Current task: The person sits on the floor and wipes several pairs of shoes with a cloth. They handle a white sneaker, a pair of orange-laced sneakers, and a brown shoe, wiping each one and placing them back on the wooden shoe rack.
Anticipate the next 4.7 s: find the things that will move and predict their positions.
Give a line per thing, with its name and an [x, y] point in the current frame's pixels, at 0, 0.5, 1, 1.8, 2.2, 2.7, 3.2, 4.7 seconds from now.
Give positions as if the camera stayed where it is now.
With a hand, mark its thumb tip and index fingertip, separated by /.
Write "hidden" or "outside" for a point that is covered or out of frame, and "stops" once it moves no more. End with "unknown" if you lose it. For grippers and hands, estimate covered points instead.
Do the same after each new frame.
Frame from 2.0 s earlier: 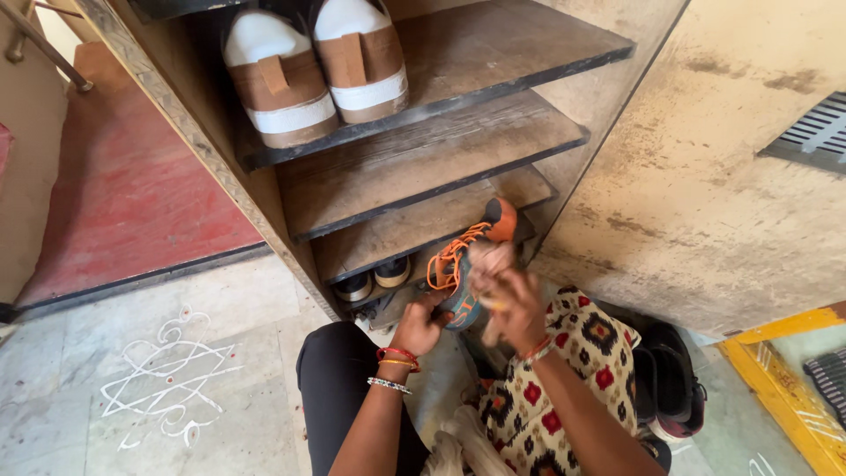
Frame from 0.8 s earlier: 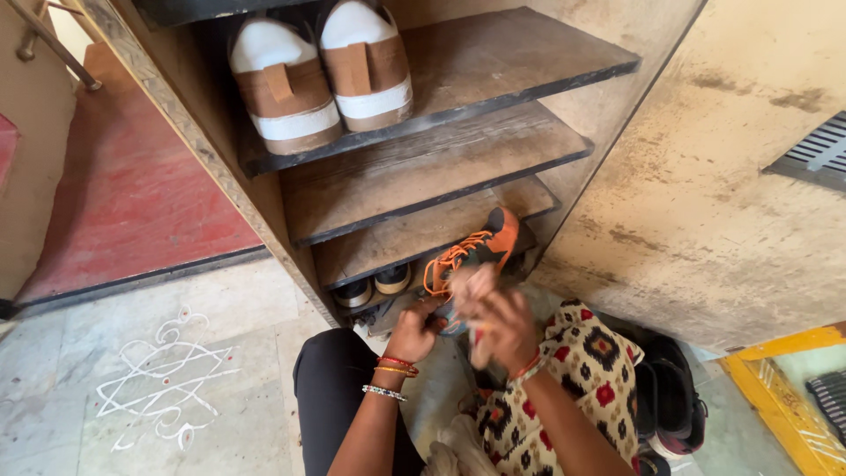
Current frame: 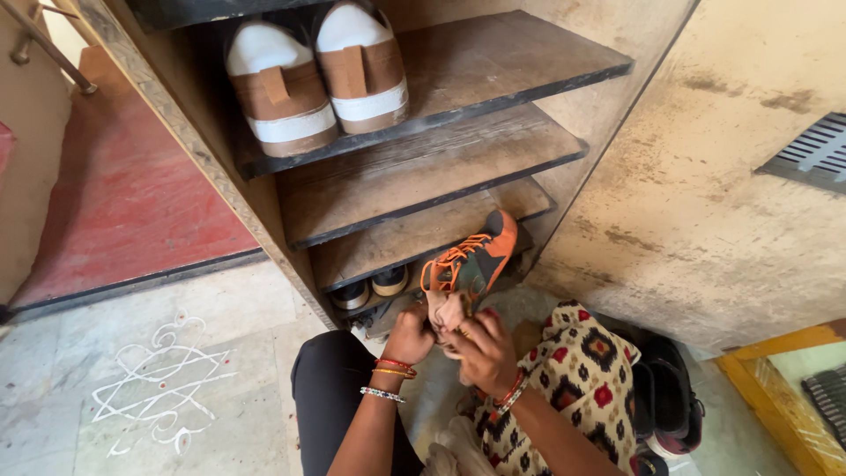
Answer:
grey and orange sneaker with orange laces: [472, 268] [463, 273] [463, 268] [452, 267] [455, 271] [453, 274] [449, 276] [448, 281]
pinkish patterned wiping cloth: [449, 315] [480, 299] [469, 298] [472, 304] [465, 308] [459, 314] [456, 313] [468, 309]
left hand: [433, 323]/[438, 307] [436, 316]/[433, 304] [443, 292]/[441, 299] [444, 297]/[441, 287] [441, 304]/[437, 287] stops
right hand: [463, 339]/[454, 328] [487, 317]/[485, 286] [476, 320]/[472, 290] [481, 331]/[471, 301] [460, 328]/[462, 309] [457, 335]/[453, 316] [460, 338]/[450, 316] [462, 328]/[463, 305]

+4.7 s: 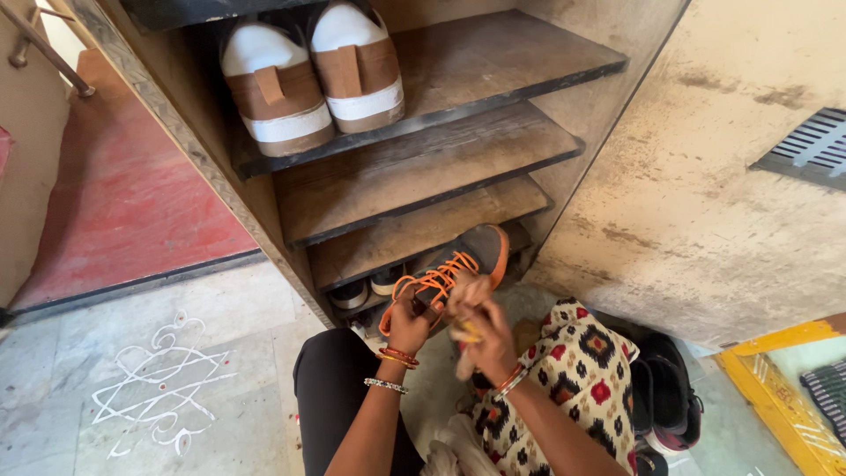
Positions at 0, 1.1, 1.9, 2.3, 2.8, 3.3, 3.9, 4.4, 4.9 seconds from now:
grey and orange sneaker with orange laces: [447, 280] [444, 283] [444, 287] [451, 291] [444, 289] [429, 294] [428, 297] [435, 298] [436, 294]
pinkish patterned wiping cloth: [467, 308] [498, 281] [494, 280] [464, 291] [491, 277] [455, 296] [457, 297] [473, 290] [498, 292]
left hand: [440, 304]/[432, 290] [443, 311]/[433, 292] [442, 314]/[437, 295] [443, 313]/[440, 295] [448, 306]/[439, 291] [434, 301]/[413, 281] [439, 305]/[429, 278] [435, 307]/[426, 281] [437, 310]/[434, 287]
right hand: [461, 326]/[462, 303] [496, 305]/[533, 271] [501, 296]/[506, 272] [479, 322]/[472, 296] [496, 308]/[496, 280] [461, 327]/[457, 300] [467, 326]/[464, 303] [478, 316]/[482, 293] [510, 300]/[516, 275]

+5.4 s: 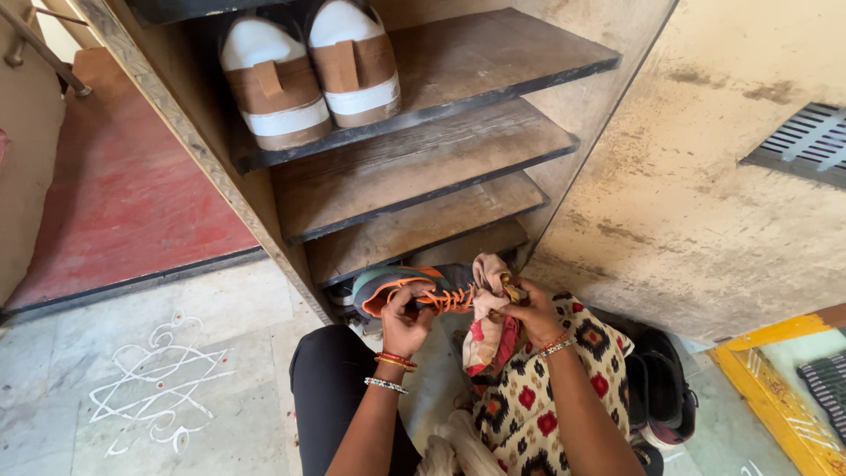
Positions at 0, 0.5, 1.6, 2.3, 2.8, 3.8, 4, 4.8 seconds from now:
pinkish patterned wiping cloth: [492, 304] [494, 293] [495, 281] [464, 292] [492, 280] [472, 287] [486, 286] [455, 291]
left hand: [427, 308]/[432, 285] [412, 282]/[412, 289] [427, 290]/[429, 288] [429, 291]/[434, 291] [427, 288]/[431, 288] [430, 290]/[429, 288] [432, 289]/[430, 285] [431, 289]/[440, 298]
right hand: [502, 309]/[502, 282] [510, 302]/[506, 285] [500, 297]/[510, 272] [476, 315]/[473, 291] [501, 293]/[505, 274] [481, 301]/[483, 281] [498, 298]/[503, 276] [477, 320]/[463, 295]

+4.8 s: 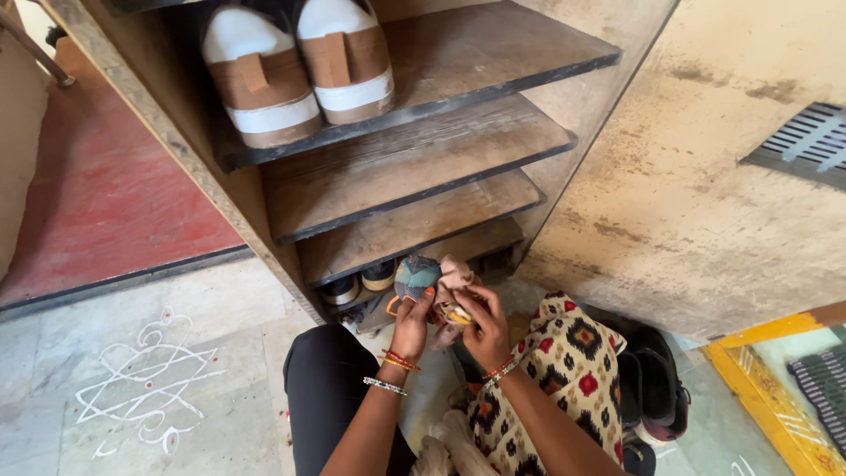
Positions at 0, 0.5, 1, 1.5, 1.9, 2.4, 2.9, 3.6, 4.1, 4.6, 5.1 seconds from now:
grey and orange sneaker with orange laces: [419, 280] [420, 279] [420, 278] [422, 280] [416, 283] [423, 285] [424, 285] [429, 289] [420, 289] [421, 289] [450, 291]
pinkish patterned wiping cloth: [453, 291] [453, 292] [454, 293] [456, 292] [448, 296] [447, 294] [451, 293] [461, 287] [447, 296] [455, 304] [496, 314]
left hand: [429, 289]/[438, 298] [412, 283]/[435, 301] [416, 284]/[432, 294] [415, 284]/[439, 306] [429, 286]/[437, 304] [437, 295]/[446, 297] [440, 297]/[443, 300] [433, 299]/[435, 295] [440, 307]/[434, 293] [433, 315]/[436, 296] [460, 344]/[470, 334]
right hand: [475, 319]/[461, 294] [473, 316]/[463, 294] [470, 313]/[465, 293] [472, 312]/[467, 293] [468, 318]/[460, 297] [468, 319]/[457, 299] [465, 311]/[461, 295] [471, 308]/[466, 293] [465, 316]/[456, 299] [466, 315]/[463, 299] [511, 307]/[503, 295]

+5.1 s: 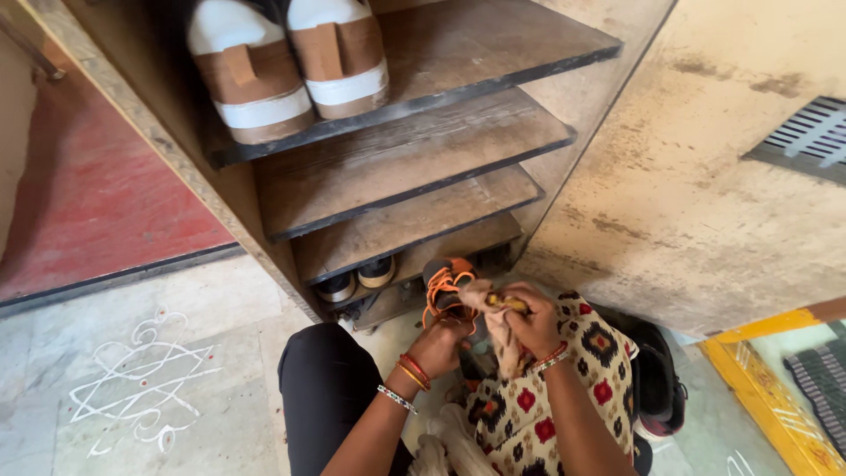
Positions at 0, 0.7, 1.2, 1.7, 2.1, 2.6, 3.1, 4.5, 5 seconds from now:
grey and orange sneaker with orange laces: [449, 291] [470, 289] [455, 285] [466, 281] [466, 282] [477, 283] [492, 277] [461, 257] [429, 251]
pinkish patterned wiping cloth: [496, 315] [510, 311] [478, 310] [479, 300] [511, 279] [516, 278] [525, 252] [478, 228] [454, 227]
left hand: [459, 345]/[469, 334] [446, 355]/[470, 333] [471, 340]/[466, 318] [454, 341]/[449, 326] [438, 344]/[429, 333] [455, 363]/[456, 349] [464, 368]/[467, 359] [442, 343]/[457, 323] [417, 317]/[402, 279]
right hand: [510, 307]/[502, 295] [527, 304]/[526, 290] [495, 313]/[491, 298] [485, 309]/[484, 298] [520, 286]/[518, 269] [523, 287]/[521, 271] [535, 269]/[529, 254] [494, 255]/[480, 234] [462, 256]/[462, 222]

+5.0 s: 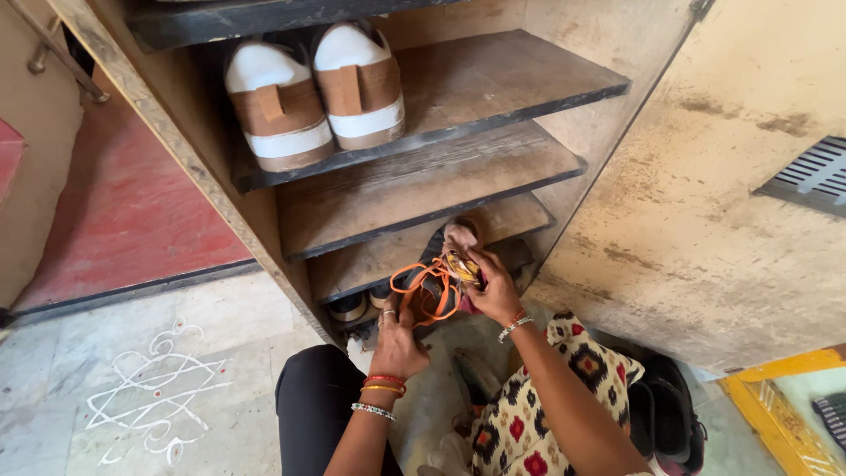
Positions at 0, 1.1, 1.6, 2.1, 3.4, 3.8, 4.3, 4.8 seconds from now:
grey and orange sneaker with orange laces: [436, 275] [477, 287] [486, 297] [487, 296] [485, 280] [480, 282] [486, 289] [481, 292]
pinkish patterned wiping cloth: [461, 253] [522, 245] [516, 267] [502, 283] [489, 300] [507, 277] [538, 265] [507, 270]
left hand: [422, 341]/[408, 302] [441, 356]/[452, 338] [444, 356]/[457, 343] [447, 354]/[456, 343] [445, 345]/[440, 340] [443, 342]/[439, 335] [446, 351]/[454, 340] [447, 350]/[454, 340]
right hand: [469, 281]/[470, 247] [535, 268]/[527, 240] [546, 288]/[527, 265] [537, 306]/[514, 287] [509, 325]/[493, 310] [526, 306]/[514, 282] [548, 290]/[545, 260] [533, 295]/[522, 269]

